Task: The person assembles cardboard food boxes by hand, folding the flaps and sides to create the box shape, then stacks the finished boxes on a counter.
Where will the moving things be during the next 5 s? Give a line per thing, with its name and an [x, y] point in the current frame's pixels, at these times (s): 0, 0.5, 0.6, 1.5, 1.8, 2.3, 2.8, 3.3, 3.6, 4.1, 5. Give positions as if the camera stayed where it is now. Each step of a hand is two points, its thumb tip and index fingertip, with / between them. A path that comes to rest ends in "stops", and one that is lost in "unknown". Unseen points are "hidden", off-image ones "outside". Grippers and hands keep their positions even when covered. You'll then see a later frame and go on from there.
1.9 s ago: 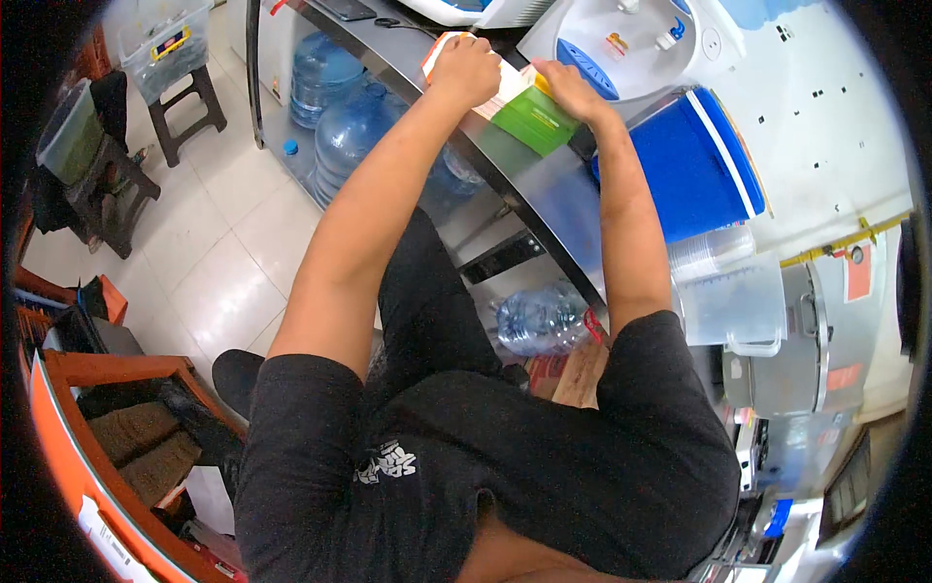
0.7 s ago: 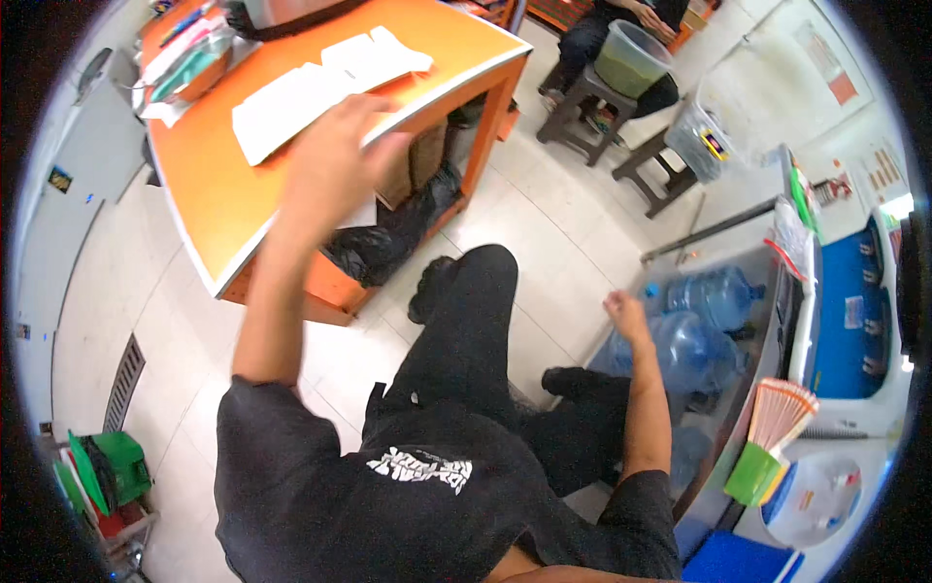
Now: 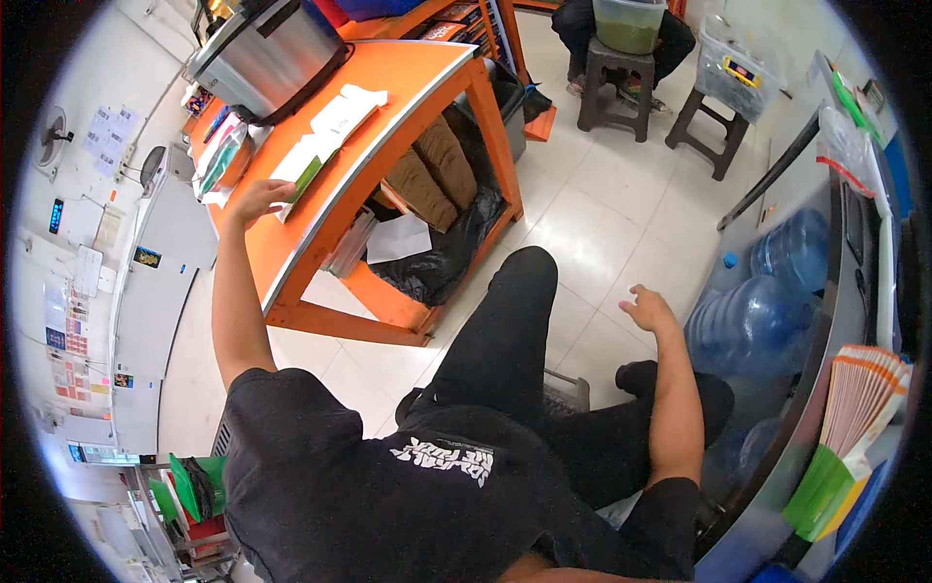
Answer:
green, yellow and orange cardboard food box: [317, 150] [297, 117] [287, 95] [599, 293] [603, 292] [616, 299] [605, 290] [592, 299] [597, 312] [628, 239] [628, 267]
left hand: [289, 182]/[293, 184] [251, 135]/[249, 132] [235, 121]/[237, 111] [584, 250]/[582, 245] [599, 242]/[592, 237] [604, 262]/[607, 263] [600, 264]/[601, 261] [605, 274]/[601, 270] [598, 276]/[597, 266] [607, 237]/[599, 233] [632, 254]/[632, 245]
right hand: [621, 302]/[633, 288] [628, 296]/[641, 282] [633, 287]/[645, 269] [609, 271]/[615, 263] [619, 272]/[626, 266] [616, 275]/[622, 271] [613, 277]/[620, 273] [606, 278]/[617, 266] [609, 279]/[614, 270] [590, 284]/[618, 269] [654, 263]/[654, 258]

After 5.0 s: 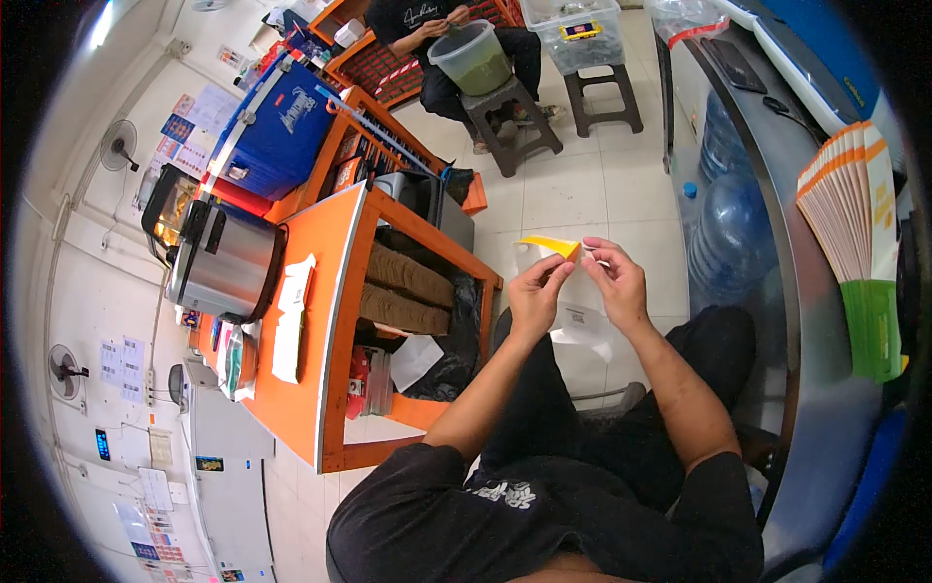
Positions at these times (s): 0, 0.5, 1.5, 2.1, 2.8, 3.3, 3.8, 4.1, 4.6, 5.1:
green, yellow and orange cardboard food box: [562, 280] [561, 264] [563, 261] [563, 258] [571, 253] [567, 236] [562, 233] [553, 245] [551, 258] [538, 244]
left hand: [567, 264]/[564, 257] [578, 266]/[578, 258] [575, 263]/[574, 255] [574, 259]/[569, 251] [559, 235]/[559, 230] [596, 290]/[592, 265] [571, 257]/[573, 251] [568, 254]/[571, 245] [568, 263]/[567, 254] [541, 246]/[548, 240]
right hand: [587, 258]/[586, 254] [589, 256]/[586, 254] [585, 258]/[583, 257] [584, 261]/[579, 252] [565, 278]/[588, 269] [594, 249]/[596, 255] [590, 255]/[592, 251] [579, 252]/[583, 249] [578, 263]/[584, 263] [569, 287]/[554, 250]

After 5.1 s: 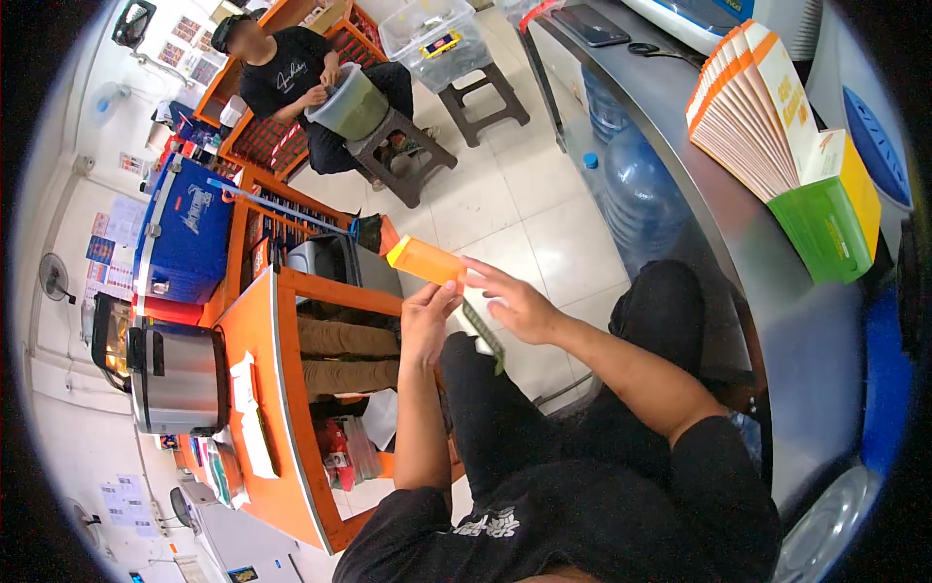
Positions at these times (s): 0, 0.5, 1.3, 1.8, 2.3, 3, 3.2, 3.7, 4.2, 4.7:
green, yellow and orange cardboard food box: [444, 277] [433, 312] [441, 282] [420, 304] [433, 309] [456, 324] [462, 322] [463, 331] [445, 327] [454, 325]
left hand: [448, 278]/[454, 269] [410, 300]/[426, 279] [458, 269]/[464, 269] [457, 279]/[460, 280] [466, 292]/[465, 283] [500, 315]/[494, 292] [497, 315]/[481, 294] [496, 319]/[480, 299] [498, 312]/[480, 293] [487, 307]/[467, 290]
right hand: [488, 308]/[460, 279] [480, 298]/[479, 252] [491, 283]/[498, 270] [486, 270]/[489, 266] [487, 283]/[488, 277] [496, 295]/[495, 281] [495, 287]/[491, 283] [486, 292]/[481, 283] [488, 292]/[485, 291] [487, 291]/[475, 284]

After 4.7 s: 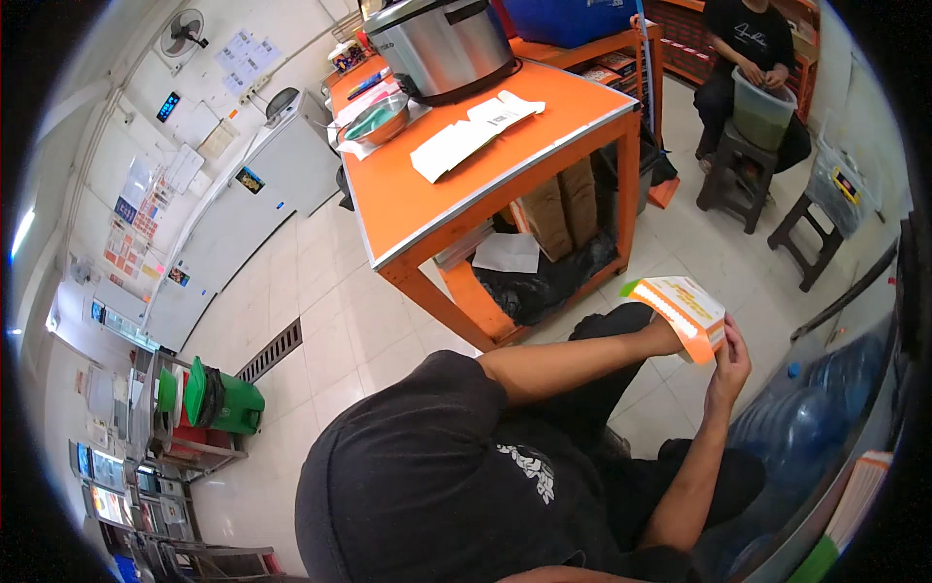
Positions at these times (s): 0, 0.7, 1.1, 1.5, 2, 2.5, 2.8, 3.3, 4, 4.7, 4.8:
green, yellow and orange cardboard food box: [681, 312] [680, 298] [703, 309] [709, 343] [694, 339] [707, 326] [707, 332] [712, 320] [707, 340] [701, 344] [700, 347]
left hand: [710, 339]/[715, 314] [712, 332]/[709, 331] [699, 347]/[701, 342] [680, 368]/[687, 368] [715, 319]/[713, 307] [703, 297]/[705, 294] [709, 303]/[711, 300] [719, 294]/[719, 304] [725, 323]/[725, 318] stops
right hand: [720, 333]/[721, 318] [727, 330]/[730, 328] [710, 335]/[723, 335] [713, 335]/[730, 339] [700, 338]/[720, 325] [790, 370]/[755, 346] [735, 334]/[749, 327] [710, 334]/[724, 328] [740, 330]/[739, 327] stops

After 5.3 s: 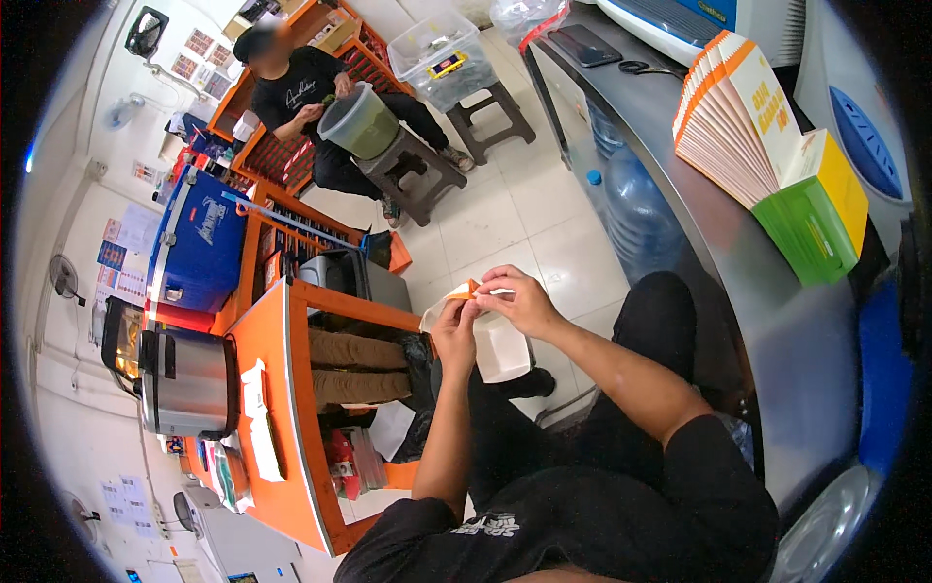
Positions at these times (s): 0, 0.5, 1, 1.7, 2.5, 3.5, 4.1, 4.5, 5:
green, yellow and orange cardboard food box: [484, 332] [487, 332] [468, 319] [493, 369] [481, 351] [495, 298] [493, 306] [507, 313] [500, 342]
left hand: [471, 299]/[474, 293] [468, 298]/[475, 291] [477, 297]/[481, 293] [501, 360]/[502, 340] [461, 318]/[461, 322] [465, 319]/[471, 320] [465, 321]/[469, 324] [464, 325]/[465, 330] [471, 318]/[472, 316]
right hand: [483, 294]/[481, 287] [481, 301]/[484, 295] [485, 299]/[486, 291] [480, 335]/[479, 326] [479, 332]/[482, 325] [480, 320]/[484, 314] [478, 328]/[480, 319] [476, 332]/[479, 321] [475, 328]/[480, 328]

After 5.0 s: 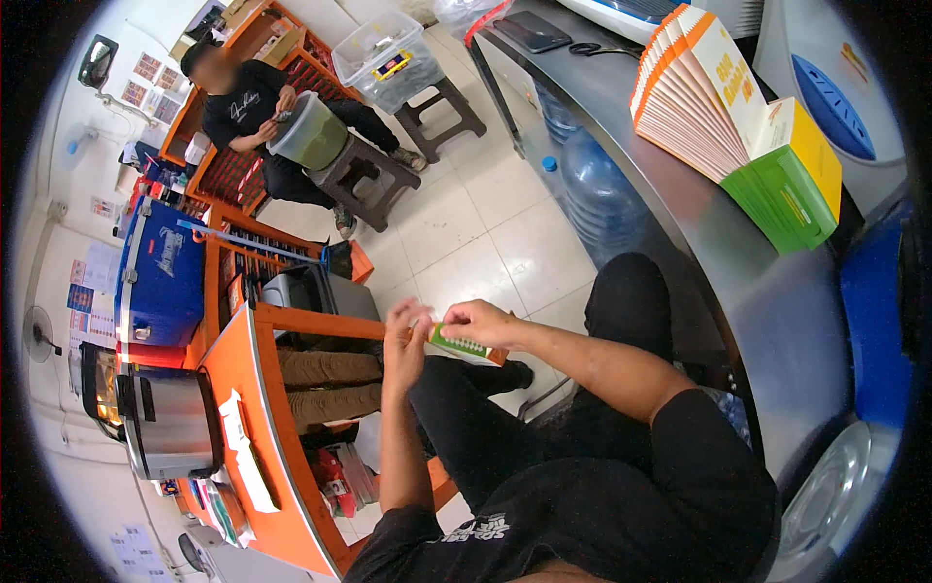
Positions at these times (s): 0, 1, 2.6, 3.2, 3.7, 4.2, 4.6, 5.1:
green, yellow and orange cardboard food box: [469, 343] [465, 360] [406, 317] [520, 185] [772, 84] [754, 99] [747, 108] [716, 136]
left hand: [436, 322]/[437, 320] [418, 313]/[432, 307] [348, 312]/[374, 293] [372, 84]/[418, 52] outside [703, 28]/[684, 11] [694, 41]/[679, 37] [706, 107]/[706, 89]
right hand: [441, 332]/[446, 331] [444, 277]/[459, 299] [474, 269]/[450, 297] [590, 324]/[618, 156] [805, 154]/[789, 55] [762, 90]/[780, 61] [770, 107]/[774, 73] [726, 104]/[751, 71]

